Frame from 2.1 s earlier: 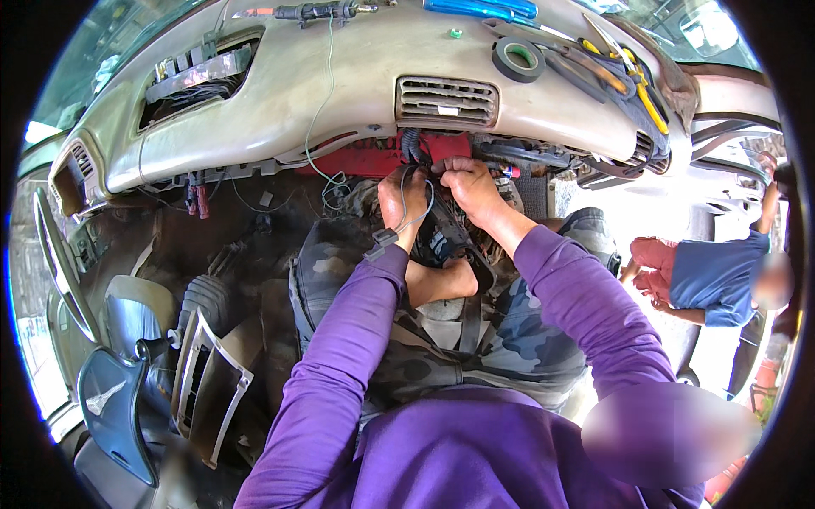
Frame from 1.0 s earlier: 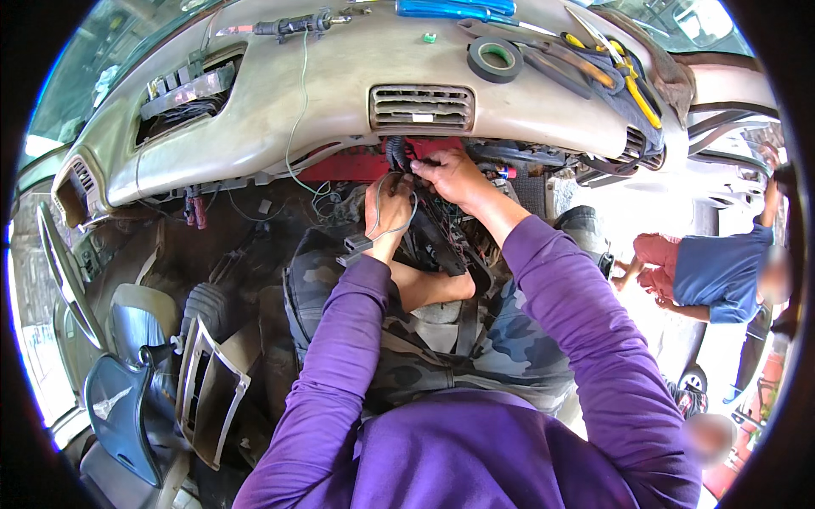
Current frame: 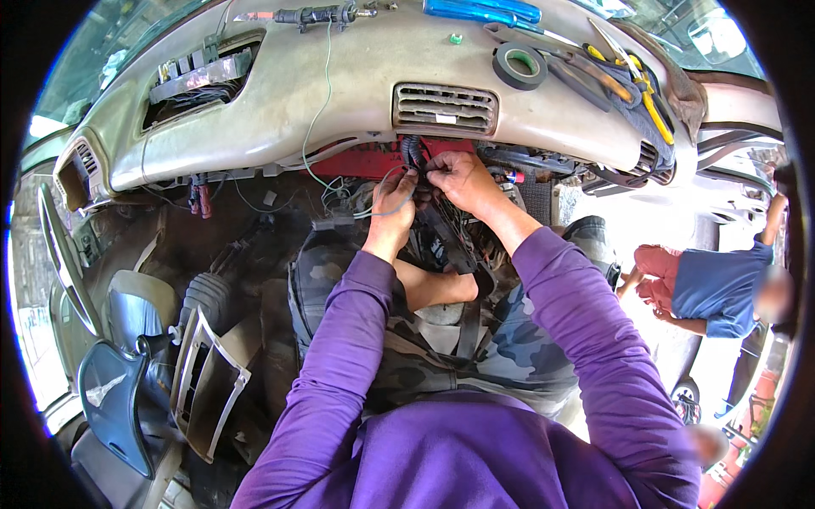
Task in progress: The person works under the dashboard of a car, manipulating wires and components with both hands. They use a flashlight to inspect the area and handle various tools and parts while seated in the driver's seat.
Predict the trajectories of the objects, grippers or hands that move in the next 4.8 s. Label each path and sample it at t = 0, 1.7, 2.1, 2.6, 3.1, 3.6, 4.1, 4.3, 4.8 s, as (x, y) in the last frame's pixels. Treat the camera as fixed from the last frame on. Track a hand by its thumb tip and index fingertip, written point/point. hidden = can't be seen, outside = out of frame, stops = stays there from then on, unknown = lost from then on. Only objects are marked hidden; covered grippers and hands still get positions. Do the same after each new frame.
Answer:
left hand: (412, 169)/(424, 176) (417, 183)/(412, 182) (411, 179)/(408, 180) (409, 179)/(404, 178) (412, 183)/(411, 182) (412, 188)/(414, 186) (411, 172)/(419, 175) (408, 165)/(421, 171) (409, 172)/(412, 172)
right hand: (430, 176)/(427, 171) (427, 186)/(417, 178) (425, 177)/(422, 171) (418, 171)/(418, 159) (407, 164)/(419, 160) (422, 167)/(429, 159) stops

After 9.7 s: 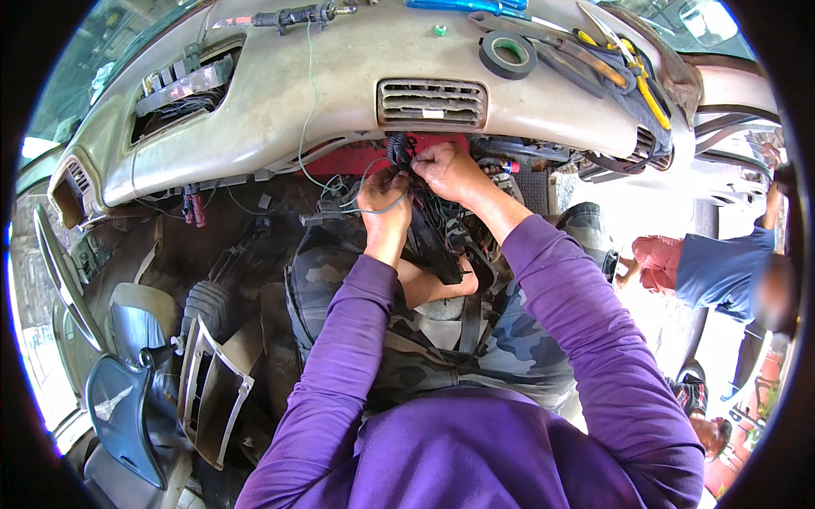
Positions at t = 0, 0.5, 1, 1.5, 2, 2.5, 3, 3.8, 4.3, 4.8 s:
left hand: (403, 175)/(402, 169) (405, 180)/(405, 174) (402, 179)/(403, 174) (396, 169)/(395, 171) (403, 174)/(398, 172) (410, 185)/(409, 179) (406, 185)/(403, 175) (409, 190)/(405, 180) (409, 190)/(407, 181) (416, 194)/(409, 184)
right hand: (412, 163)/(416, 164) (405, 167)/(413, 168) (402, 165)/(400, 171) (413, 173)/(416, 176) (413, 173)/(412, 173) (407, 173)/(419, 173) (412, 176)/(411, 173) (407, 178)/(421, 176) (405, 180)/(417, 177) (422, 186)/(417, 180)

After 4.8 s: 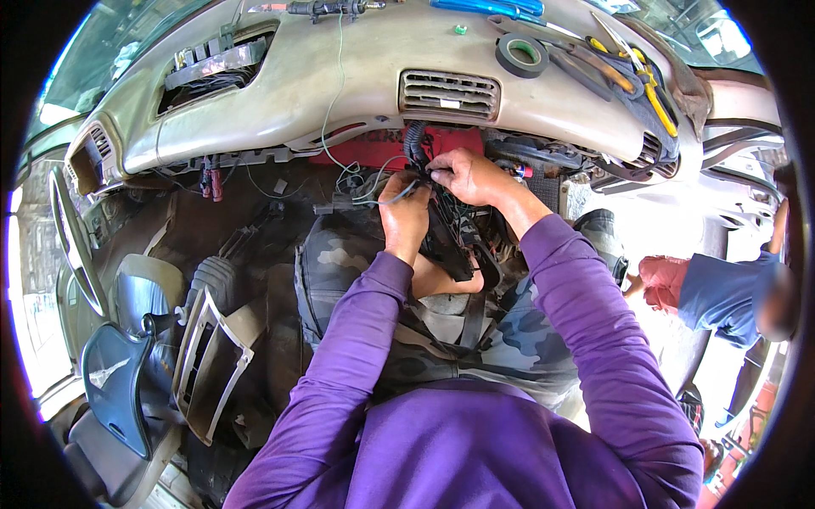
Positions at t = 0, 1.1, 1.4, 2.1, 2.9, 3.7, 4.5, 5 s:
left hand: (427, 187)/(421, 177) (410, 173)/(410, 170) (413, 172)/(415, 172) (421, 174)/(424, 170) (414, 184)/(421, 172) (420, 189)/(426, 180) (408, 180)/(410, 180) (426, 188)/(421, 178)
right hand: (434, 179)/(429, 173) outside/(432, 503) outside/(426, 507) outside/(426, 491) (417, 189)/(406, 174) (418, 176)/(427, 167) (436, 182)/(432, 174) (437, 183)/(429, 169)

